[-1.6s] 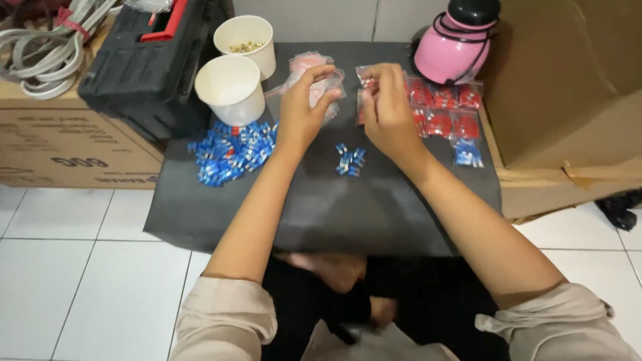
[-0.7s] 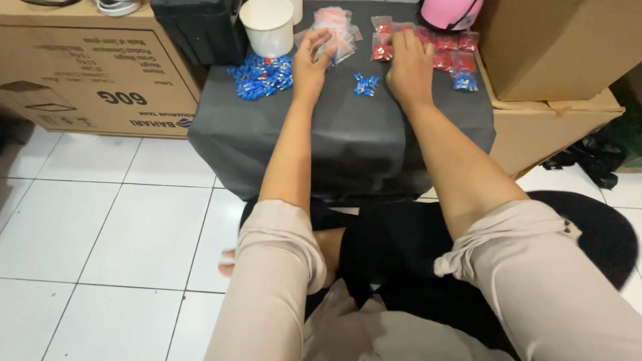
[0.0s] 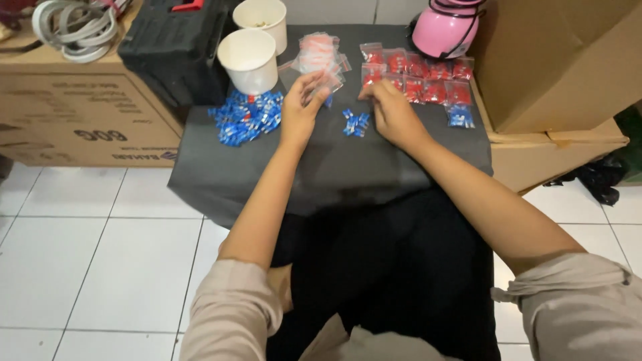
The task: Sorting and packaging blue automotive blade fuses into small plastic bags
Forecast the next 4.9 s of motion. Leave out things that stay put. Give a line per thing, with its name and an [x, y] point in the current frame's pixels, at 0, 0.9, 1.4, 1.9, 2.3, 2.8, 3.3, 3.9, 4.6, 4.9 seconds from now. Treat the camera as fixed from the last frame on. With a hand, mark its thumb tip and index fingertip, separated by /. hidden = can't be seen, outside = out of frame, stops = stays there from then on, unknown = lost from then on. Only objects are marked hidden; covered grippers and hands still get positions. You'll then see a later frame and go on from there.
small clear zip bag: [319, 90] [324, 151] [327, 147] [344, 120] [346, 106] [353, 108] [358, 116] [343, 106] [337, 106] [345, 104]
blue blade fuse: hidden [349, 168] [349, 168] [349, 168] [349, 168] [349, 168] [349, 168] [349, 168] [351, 165] [363, 115]
left hand: [330, 89]/[322, 71] [341, 153]/[332, 132] [335, 149]/[327, 127] [361, 124]/[352, 101] [364, 109]/[357, 86] [364, 110]/[356, 89] [372, 121]/[365, 99] [357, 104]/[349, 84] [340, 93]/[341, 78] [356, 109]/[352, 88]
right hand: [376, 99]/[360, 97] [373, 166]/[358, 166] [373, 166]/[359, 164] [371, 168]/[364, 165] [372, 176]/[367, 163] [375, 102]/[375, 90] [372, 96]/[367, 98] [371, 104]/[364, 104] [353, 159]/[347, 157] [369, 113]/[364, 105]

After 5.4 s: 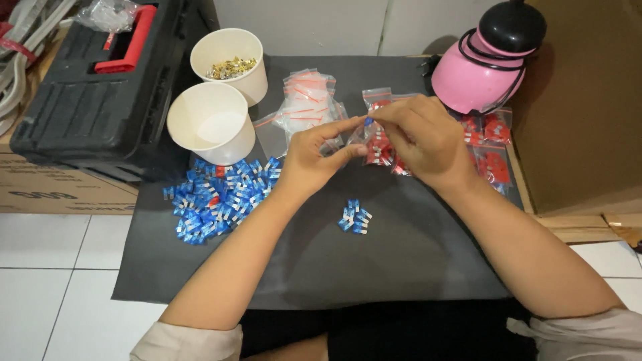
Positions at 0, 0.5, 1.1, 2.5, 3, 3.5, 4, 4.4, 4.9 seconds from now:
small clear zip bag: [355, 137] [347, 130] [339, 128] [345, 132] [347, 126] [355, 138] stops
blue blade fuse: [364, 216] [364, 216] [364, 216] [364, 216] [363, 207] [370, 119] hidden hidden hidden
blue blade fuse: [348, 214] [348, 214] [348, 214] [348, 214] [348, 214] [348, 214] [348, 214] [348, 213] [366, 132]
left hand: [366, 149]/[361, 119] [360, 139]/[357, 111] [348, 125]/[347, 104] [357, 137]/[346, 112] [358, 135]/[350, 107] [366, 147]/[363, 117] [360, 141]/[359, 115] stops
right hand: [379, 111]/[372, 117] [379, 117]/[368, 114] [361, 197]/[349, 197] [362, 189]/[357, 181] [364, 211]/[369, 207] [377, 114]/[381, 115] [362, 145]/[364, 138] [357, 211]/[345, 206] [376, 125]/[374, 125]

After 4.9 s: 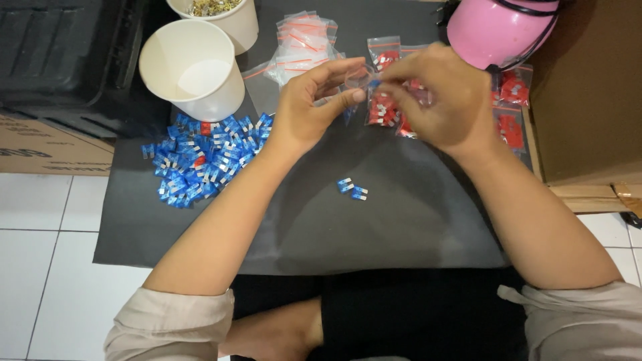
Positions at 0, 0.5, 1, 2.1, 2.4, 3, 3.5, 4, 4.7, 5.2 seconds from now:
small clear zip bag: [356, 92] [362, 98] [355, 94] [360, 96] [353, 92] [352, 90] [357, 96] [354, 87] [357, 79] [359, 90]
blue blade fuse: [345, 186] [345, 186] [346, 188] [368, 80] hidden hidden hidden hidden hidden hidden
blue blade fuse: [359, 194] [359, 194] [359, 194] [359, 194] [359, 194] [359, 111] [365, 87] hidden hidden hidden
left hand: [364, 95]/[364, 64] [372, 106]/[374, 70] [364, 95]/[363, 65] [370, 105]/[369, 69] [359, 91]/[362, 63] [360, 95]/[360, 63] [369, 106]/[372, 69] [342, 71]/[364, 52] [355, 92]/[355, 68] [359, 89]/[361, 70]
right hand: [384, 77]/[382, 76] [382, 72]/[376, 69] [359, 169]/[329, 185] [376, 72]/[373, 70] [367, 183]/[344, 164] [361, 107]/[365, 104] [378, 78]/[377, 75] [379, 75]/[390, 42] [367, 83]/[380, 61] [378, 73]/[388, 54]

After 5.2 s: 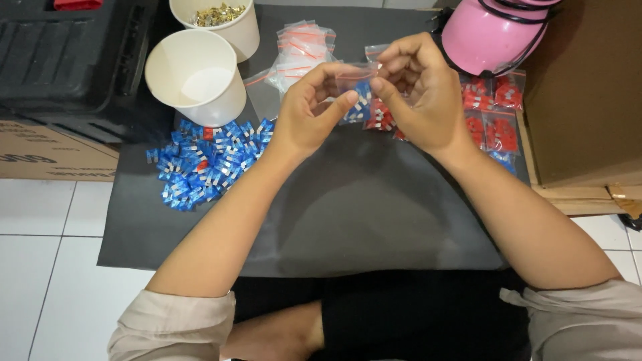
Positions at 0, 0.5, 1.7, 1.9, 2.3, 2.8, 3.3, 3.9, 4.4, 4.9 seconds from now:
small clear zip bag: [356, 94] [362, 91] [357, 63] [358, 64] [361, 72] [364, 65] [357, 65] [369, 81] [355, 103] [356, 109]
left hand: [356, 94]/[358, 75] [373, 114]/[367, 74] [357, 90]/[356, 62] [359, 94]/[352, 57] [360, 100]/[353, 68] [363, 101]/[353, 65] [361, 97]/[350, 65] [372, 110]/[362, 75] [355, 89]/[353, 90] [356, 99]/[356, 101]
right hand: [374, 78]/[384, 60] [365, 91]/[387, 61] [367, 88]/[381, 64] [369, 87]/[376, 64] [371, 84]/[383, 58] [372, 85]/[395, 43] [369, 92]/[393, 40] [376, 79]/[397, 37] [368, 86]/[376, 85] [368, 99]/[369, 96]

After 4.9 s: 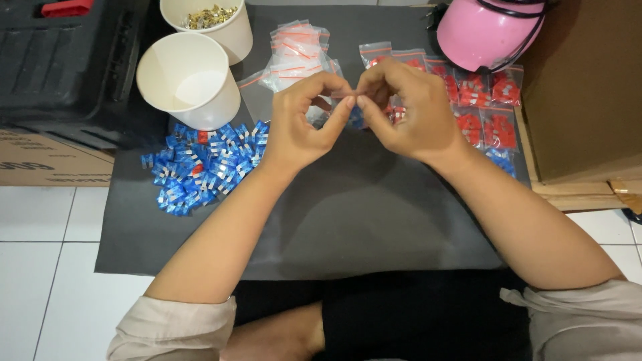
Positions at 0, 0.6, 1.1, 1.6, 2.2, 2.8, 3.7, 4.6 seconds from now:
small clear zip bag: [350, 108] [347, 108] [351, 112] [353, 119] [347, 159] [347, 156] [465, 172] [456, 167]
left hand: [350, 99]/[350, 101] [346, 88]/[346, 92] [350, 91]/[348, 97] [356, 103]/[351, 106] [333, 131]/[326, 131] [344, 136]/[336, 134] [459, 167]/[471, 153] [328, 107]/[325, 100]
right hand: [362, 98]/[363, 95] [371, 93]/[373, 90] [367, 93]/[370, 93] [365, 104]/[367, 105] [353, 134]/[350, 130] [345, 146]/[356, 143] [486, 181]/[496, 164] [376, 173]/[371, 164]

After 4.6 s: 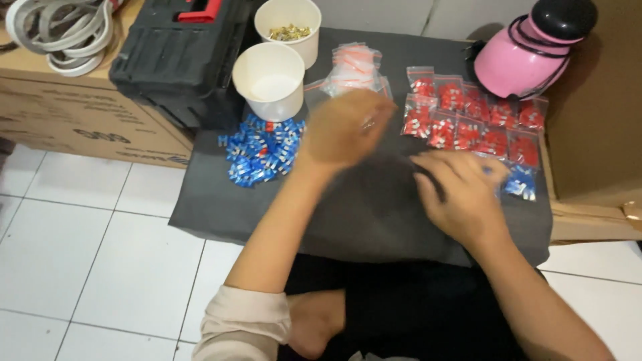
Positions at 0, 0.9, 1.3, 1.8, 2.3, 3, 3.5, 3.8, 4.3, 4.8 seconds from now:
blue blade fuse: hidden [323, 128] [325, 136] [358, 148] [368, 156] [384, 149] [421, 161] [421, 155] stops
blue blade fuse: hidden hidden [313, 121] [336, 134] [361, 148] [365, 155] [390, 145] [397, 148] [409, 152] [410, 151]
left hand: [390, 112]/[388, 107] [312, 134]/[311, 127] [312, 113]/[309, 115] [342, 131]/[341, 134] [361, 154]/[355, 150] [368, 163]/[360, 158] [383, 158]/[374, 152] [394, 170]/[394, 152] [396, 179]/[406, 159] [334, 143]/[347, 132]
right hand: [419, 171]/[416, 163] [329, 135]/[320, 120] [333, 137]/[326, 128] [368, 146]/[359, 140] [370, 167]/[369, 152] [384, 168]/[381, 157] [411, 187]/[428, 157] [409, 185]/[417, 159] [409, 186]/[420, 159] [411, 187]/[418, 154]

